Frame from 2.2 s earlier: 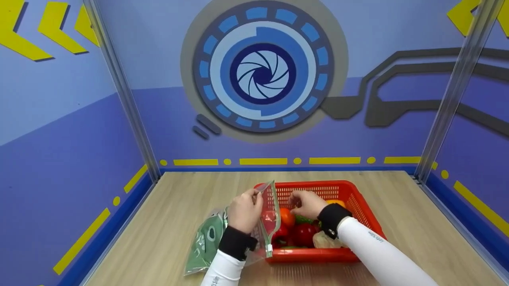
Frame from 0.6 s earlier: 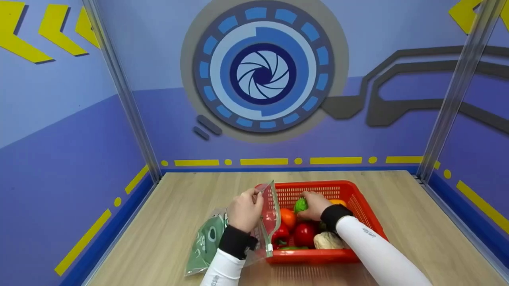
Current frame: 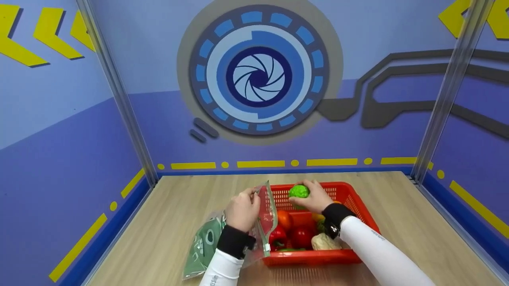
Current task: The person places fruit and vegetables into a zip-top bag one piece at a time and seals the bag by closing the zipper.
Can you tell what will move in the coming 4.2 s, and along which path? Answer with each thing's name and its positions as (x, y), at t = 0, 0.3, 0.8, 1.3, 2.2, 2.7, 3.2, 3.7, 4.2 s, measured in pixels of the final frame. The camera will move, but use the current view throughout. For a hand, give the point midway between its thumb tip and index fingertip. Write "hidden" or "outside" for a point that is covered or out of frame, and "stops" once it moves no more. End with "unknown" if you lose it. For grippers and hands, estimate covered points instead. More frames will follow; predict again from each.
bumpy light green vegetable: (299, 193) (288, 193) (264, 207) hidden hidden hidden hidden hidden hidden
right hand: (295, 196) (283, 194) (258, 211) (251, 217) (251, 218) (263, 209) (291, 199) (317, 202) (325, 211)

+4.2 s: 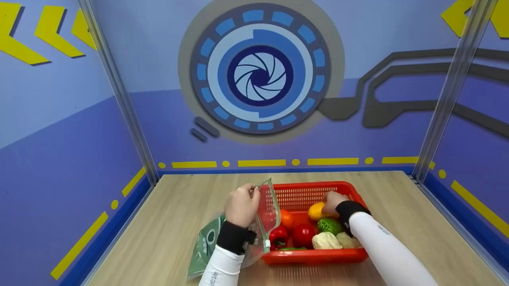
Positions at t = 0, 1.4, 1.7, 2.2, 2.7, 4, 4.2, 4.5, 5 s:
yellow mango: (320, 211) (318, 200) (318, 198) (298, 185) (270, 203) hidden hidden hidden hidden
right hand: (326, 211) (326, 204) (323, 202) (300, 188) (272, 207) unknown

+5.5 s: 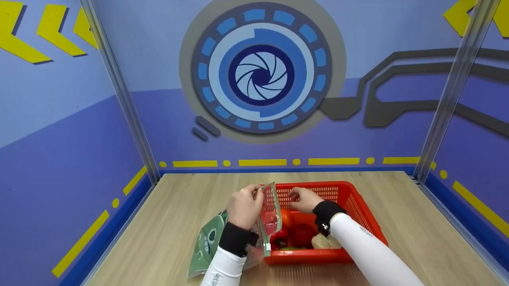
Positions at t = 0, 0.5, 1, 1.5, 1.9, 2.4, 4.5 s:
orange-red tomato: (285, 218) (285, 218) (284, 216) (288, 207) (294, 197) (283, 194) (221, 238)
right hand: (290, 202) (281, 211) (285, 222) (292, 213) (296, 201) (280, 191) (254, 209)

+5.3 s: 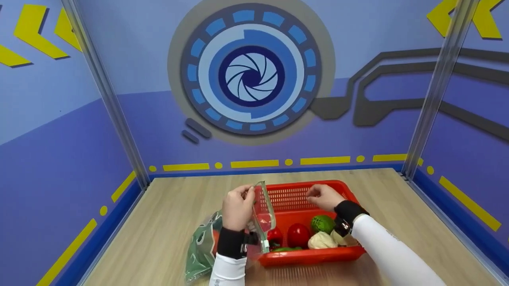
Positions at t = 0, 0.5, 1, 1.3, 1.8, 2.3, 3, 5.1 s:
dark-speckled green fruit: (322, 225) (322, 225) (315, 223) (313, 221) (315, 215) (314, 200) (275, 201) (218, 226)
right hand: (309, 202) (311, 222) (314, 230) (313, 228) (315, 220) (310, 205) (270, 207) (248, 222)

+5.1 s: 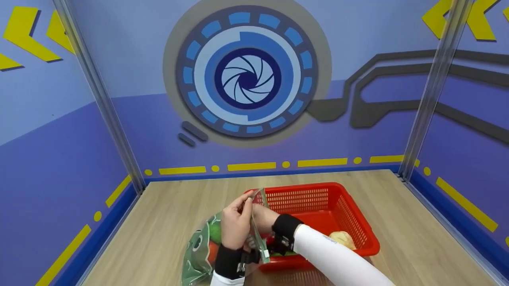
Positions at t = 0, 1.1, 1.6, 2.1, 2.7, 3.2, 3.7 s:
red bell pepper: (272, 242) (272, 242) (272, 242) (267, 237) (268, 223) (279, 202) (283, 191)
right hand: (245, 226) (282, 208) (272, 229) (265, 244) (264, 231) (277, 201) (282, 186)

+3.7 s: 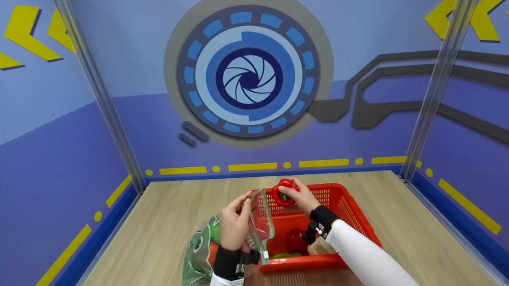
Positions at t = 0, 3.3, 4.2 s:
red bell pepper: (285, 192) (215, 235) (215, 235)

